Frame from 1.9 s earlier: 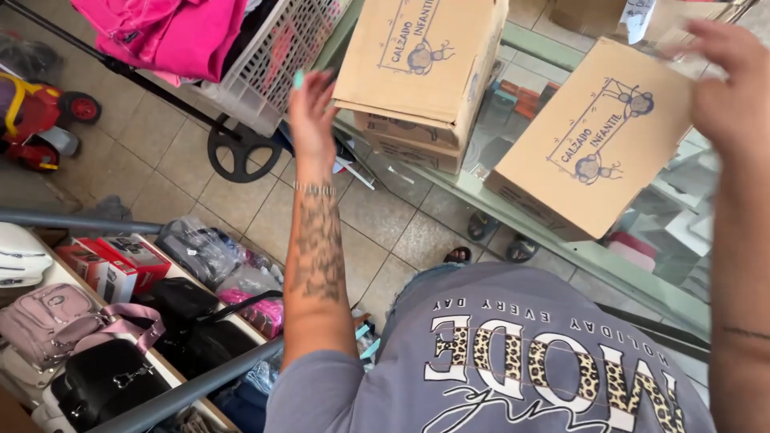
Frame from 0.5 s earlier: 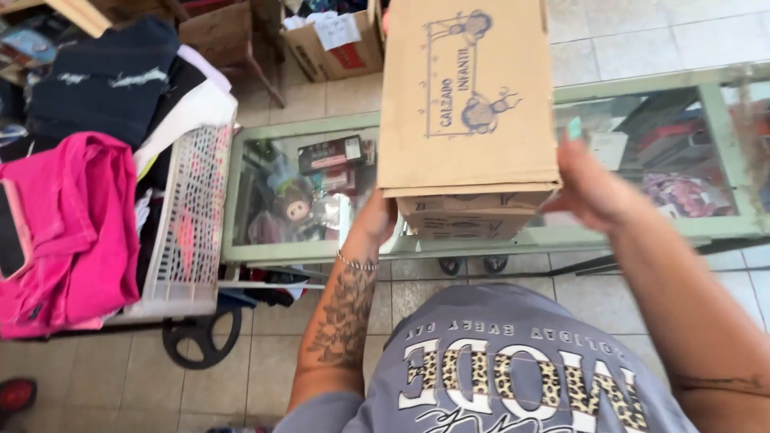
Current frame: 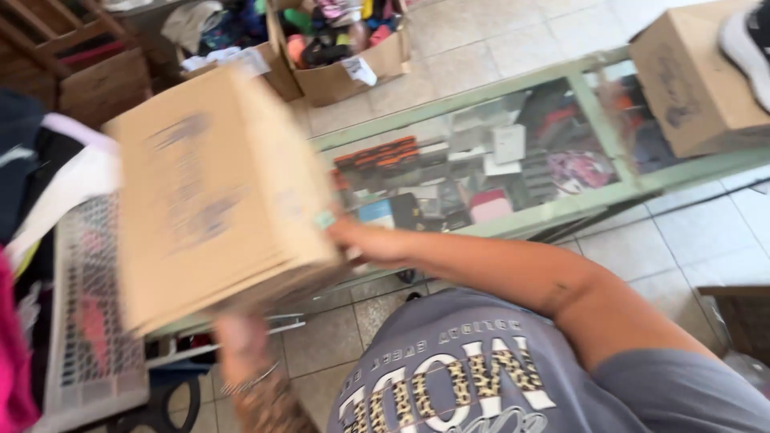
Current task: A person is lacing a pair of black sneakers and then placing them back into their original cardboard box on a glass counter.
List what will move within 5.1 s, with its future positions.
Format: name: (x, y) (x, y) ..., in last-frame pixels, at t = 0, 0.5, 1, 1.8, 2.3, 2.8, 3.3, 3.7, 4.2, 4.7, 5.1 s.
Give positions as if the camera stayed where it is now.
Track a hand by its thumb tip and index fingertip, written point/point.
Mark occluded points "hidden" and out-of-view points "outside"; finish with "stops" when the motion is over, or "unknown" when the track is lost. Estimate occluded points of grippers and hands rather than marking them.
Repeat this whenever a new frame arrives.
closed printed cardboard shoebox: (211, 198) (305, 183) (687, 90) stops
closed printed cardboard shoebox: (295, 283) (241, 244) (231, 253) stops
closed printed cardboard shoebox: (344, 243) (284, 242) (282, 258) stops
cardboard shoebox with hinged lid: (698, 78) (698, 78) (698, 78) (721, 66) (662, 67) (658, 72) (541, 137) (465, 352) (445, 380) (429, 365) (415, 389)
black sneaker with white stripes: (748, 48) (748, 48) outside outside outside (732, 76) stops
left hand: (344, 220)/(351, 208) (405, 222)/(397, 205) (729, 182)/(745, 121) (702, 144)/(691, 141) (737, 151)/(744, 110) (715, 138)/(689, 103) (684, 188)/(658, 173) (518, 429)/(475, 397) (420, 428)/(411, 416) (371, 407)/(365, 416) outside
right hand: (322, 227)/(316, 225) (466, 210)/(462, 165) outside outside outside (715, 121)/outside (607, 199)/(641, 130) (558, 366)/(515, 323) (497, 386)/(455, 408) (475, 384)/(451, 392) (464, 404)/(444, 417)

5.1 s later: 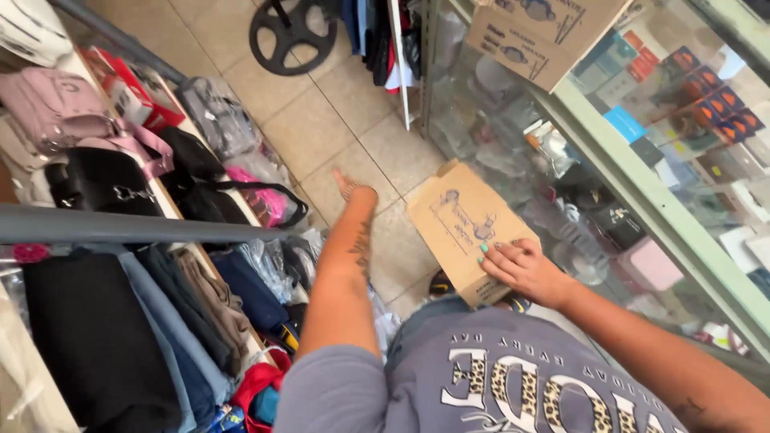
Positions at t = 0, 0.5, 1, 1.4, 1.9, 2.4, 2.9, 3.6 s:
cardboard shoebox with hinged lid: (472, 231) (489, 217) (538, 210) (738, 201) outside outside outside outside
left hand: (392, 198)/(359, 183) (390, 155)/(391, 153) (401, 243)/(411, 224) (570, 200)/(579, 186) (744, 227)/outside outside (676, 154)/(680, 170) outside
right hand: (502, 274)/(480, 259) (512, 264)/(495, 243) (542, 285)/(564, 254) (677, 273)/(740, 265) (758, 283)/outside outside outside outside

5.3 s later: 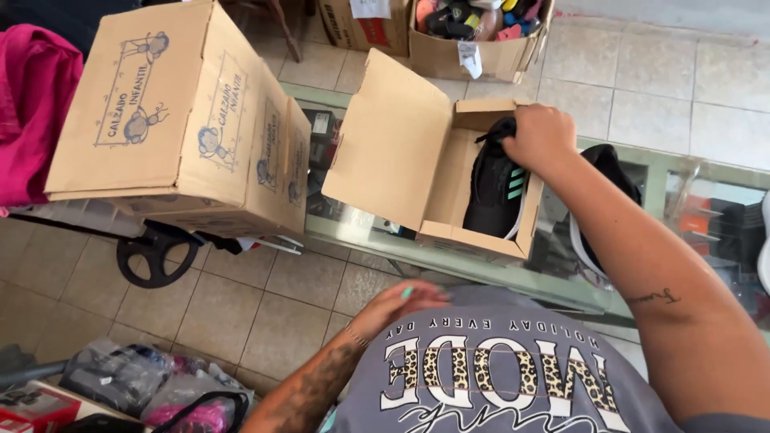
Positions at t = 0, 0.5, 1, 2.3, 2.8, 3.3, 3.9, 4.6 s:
cardboard shoebox with hinged lid: (479, 180) (479, 180) (479, 180) (463, 178) (450, 178) (435, 182) (438, 186) (431, 188)
black sneaker with mint stripes: (498, 186) (571, 118) (708, 213) (696, 219) stops
left hand: (416, 296)/(435, 289) (373, 330)/(385, 318) (398, 288)/(394, 285) (476, 254)/(476, 238) (436, 250)/(441, 235) (392, 255)/(396, 229) (395, 257)/(398, 230) (501, 221)/(518, 183)
right hand: (509, 142)/(522, 127) (668, 79)/(658, 60) (728, 158)/(722, 145) (539, 141)/(554, 100) (531, 163)/(527, 133) (534, 206)/(537, 155) (508, 209)/(521, 183) (511, 213)/(520, 196)

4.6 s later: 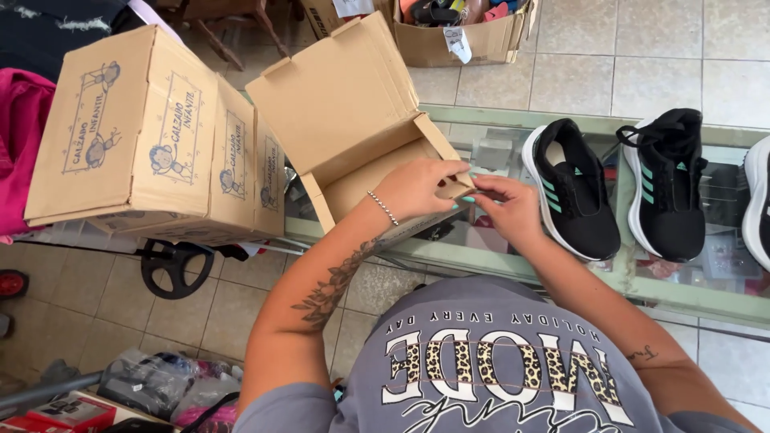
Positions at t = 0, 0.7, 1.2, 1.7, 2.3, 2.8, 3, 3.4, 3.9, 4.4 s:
black sneaker with mint stripes: (571, 189) (571, 189) (564, 179) (545, 192) (579, 188) (566, 188) stops
black sneaker with mint stripes: (665, 186) (665, 186) (665, 186) (657, 165) (671, 183) stops
black shoelace: hidden hidden hidden hidden (768, 122) (659, 143) (654, 163) (645, 201) (633, 248) (622, 241)
black shoelace: hidden hidden hidden hidden (708, 132) (516, 202) (490, 222) (474, 205) stops
left hand: (453, 206)/(467, 167) (464, 205)/(471, 186) (452, 177)/(448, 150) (546, 245)/(551, 188) (605, 238)/(611, 173) (523, 209)/(531, 199) (470, 220)/(475, 211) (483, 223)/(466, 208) (489, 248)/(490, 260) (516, 258)/(526, 263)
right hand: (470, 198)/(476, 180) (465, 203)/(469, 184) (554, 214)/(600, 169) (627, 177)/(635, 150) outside outside unknown

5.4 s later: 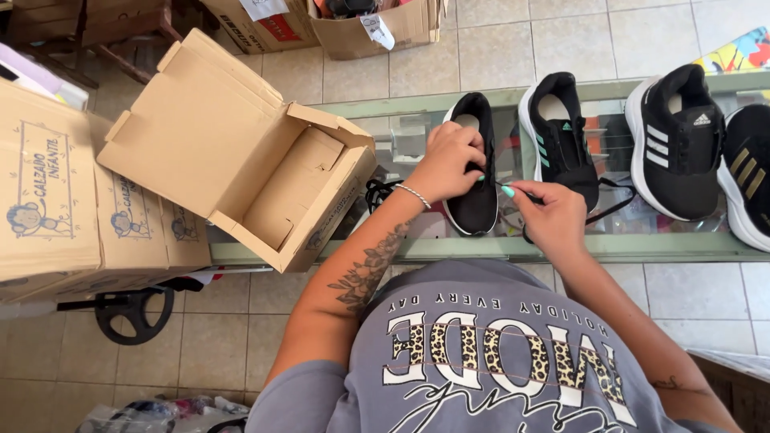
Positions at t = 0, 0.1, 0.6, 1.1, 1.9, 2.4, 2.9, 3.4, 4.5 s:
left hand: (481, 176)/(480, 168) (481, 179)/(480, 170) (483, 182)/(479, 176) (484, 181)/(479, 175) (460, 157)/(463, 158) (463, 182)/(469, 174) (459, 199)/(454, 184) (462, 199)/(458, 185) (466, 199)/(450, 201)
right hand: (514, 191)/(514, 185) (512, 188)/(513, 187) (505, 180)/(503, 185) (500, 178)/(497, 189) (475, 179)/(483, 159) (481, 185)/(479, 180) (477, 192)/(475, 191) (474, 191)/(476, 188) (471, 193)/(473, 191)

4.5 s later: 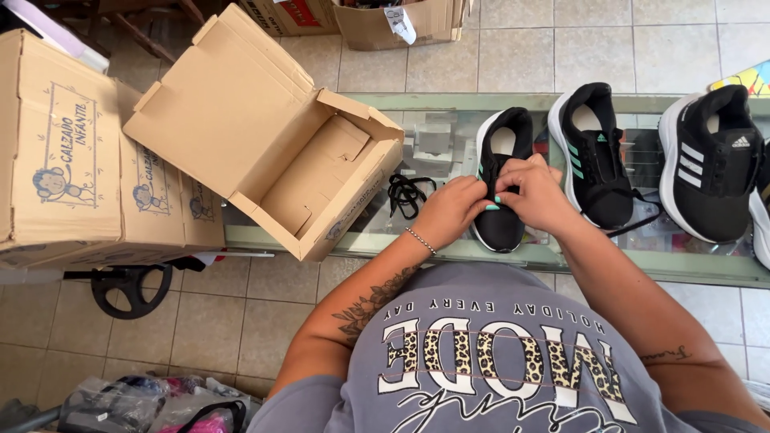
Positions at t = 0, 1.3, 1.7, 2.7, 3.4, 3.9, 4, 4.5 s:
black sneaker with mint stripes: (502, 180) (498, 180) (498, 180) (492, 166) (495, 180) (491, 175) stops
black shoelace: (632, 224) (555, 216) (513, 185) (567, 173) (518, 215) (490, 178) (486, 176) (486, 183)
left hand: (493, 203)/(476, 203) (440, 186)/(440, 171) (495, 192)/(488, 166) (495, 249)/(519, 242) (422, 166)/(438, 153) (488, 170)/(475, 173) (483, 166)/(474, 172) (482, 184)/(474, 177)
right hand: (495, 197)/(498, 195) (620, 277)/(620, 252) (523, 189)/(537, 146) (652, 104)/(682, 73) (546, 181)/(542, 178) (495, 181)/(497, 182) (490, 180)/(492, 181) (483, 180)/(494, 179)

